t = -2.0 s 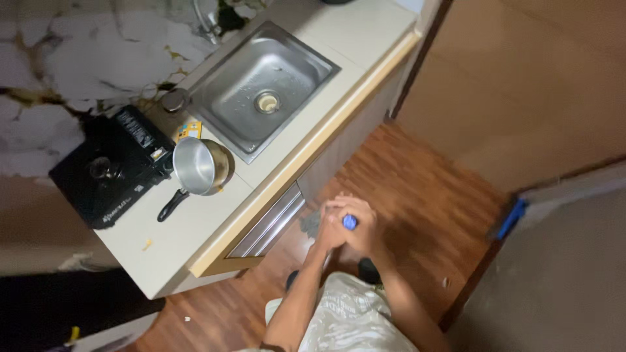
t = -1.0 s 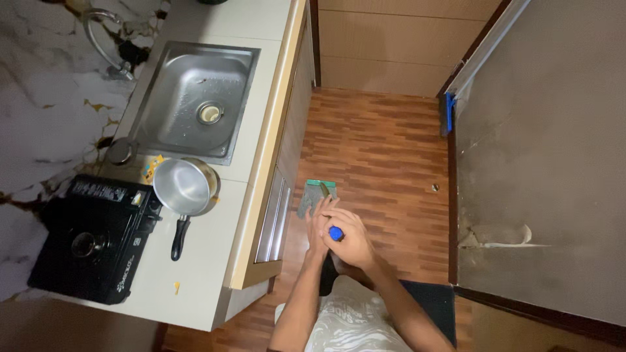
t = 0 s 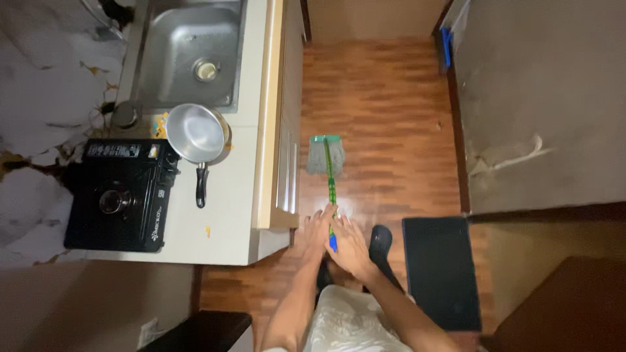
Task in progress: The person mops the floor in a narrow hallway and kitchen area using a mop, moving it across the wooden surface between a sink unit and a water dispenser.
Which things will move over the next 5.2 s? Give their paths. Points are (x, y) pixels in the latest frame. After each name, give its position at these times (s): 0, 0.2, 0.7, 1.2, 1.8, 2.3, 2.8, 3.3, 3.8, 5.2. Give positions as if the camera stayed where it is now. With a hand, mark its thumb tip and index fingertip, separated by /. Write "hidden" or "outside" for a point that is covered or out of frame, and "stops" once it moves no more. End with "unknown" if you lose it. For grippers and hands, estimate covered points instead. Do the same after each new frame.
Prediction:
string mop with green handle: (332, 186) (319, 178) (322, 109) (331, 27) (336, 36) (336, 117) (351, 164) (347, 117) (348, 37) (387, 140)
left hand: (334, 220)/(335, 205) (318, 213)/(324, 198) (319, 147)/(323, 132) (331, 66)/(333, 51) (337, 78)/(338, 65) (335, 153)/(336, 141) (345, 210)/(352, 184) (346, 153)/(347, 138) (348, 75)/(348, 60) (386, 175)/(385, 160)
right hand: (327, 242)/(333, 217) (313, 231)/(319, 211) (314, 151)/(320, 134) (328, 58)/(332, 44) (336, 63)/(342, 53) (330, 156)/(338, 141) (348, 217)/(354, 196) (341, 158)/(347, 144) (346, 67)/(351, 52) (390, 186)/(395, 166)

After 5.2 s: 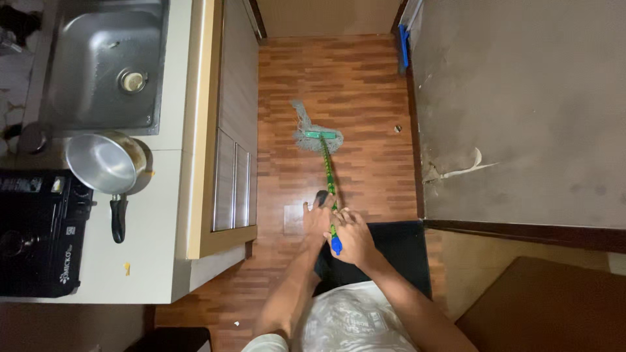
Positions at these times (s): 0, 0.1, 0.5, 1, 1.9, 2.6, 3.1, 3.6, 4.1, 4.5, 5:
string mop with green handle: (331, 181) (330, 179) (324, 120) (325, 59) (321, 16) (330, 17) (369, 68) (381, 136) (371, 143) (360, 91) (344, 59)
left hand: (335, 214)/(335, 198) (335, 211)/(334, 195) (329, 156)/(327, 144) (324, 96)/(325, 84) (314, 60)/(319, 40) (314, 63)/(327, 50) (349, 108)/(361, 103) (355, 163)/(363, 166) (352, 171)/(362, 174) (348, 119)/(355, 118) (349, 78)/(349, 81)
right hand: (327, 236)/(333, 213) (327, 232)/(332, 210) (320, 159)/(325, 141) (323, 86)/(326, 70) (315, 29)/(320, 15) (314, 15)/(314, 8) (354, 42)/(359, 40) (375, 106)/(368, 115) (372, 115)/(368, 119) (359, 73)/(358, 79) (326, 54)/(330, 52)

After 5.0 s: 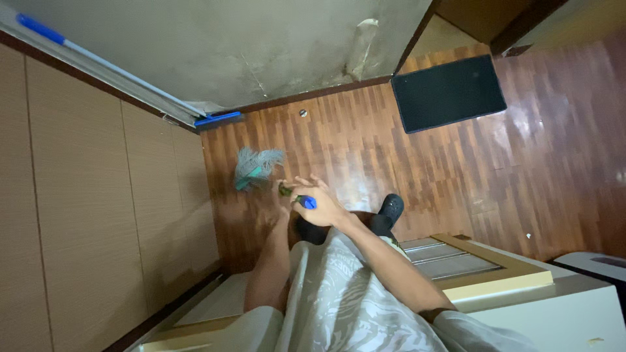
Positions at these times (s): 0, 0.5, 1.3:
string mop with green handle: (279, 186) (313, 179) (371, 172)
left hand: (286, 176)/(287, 176) (331, 181)/(330, 176) (374, 174)/(368, 164)
right hand: (297, 208)/(293, 204) (323, 207)/(328, 205) (388, 192)/(389, 195)

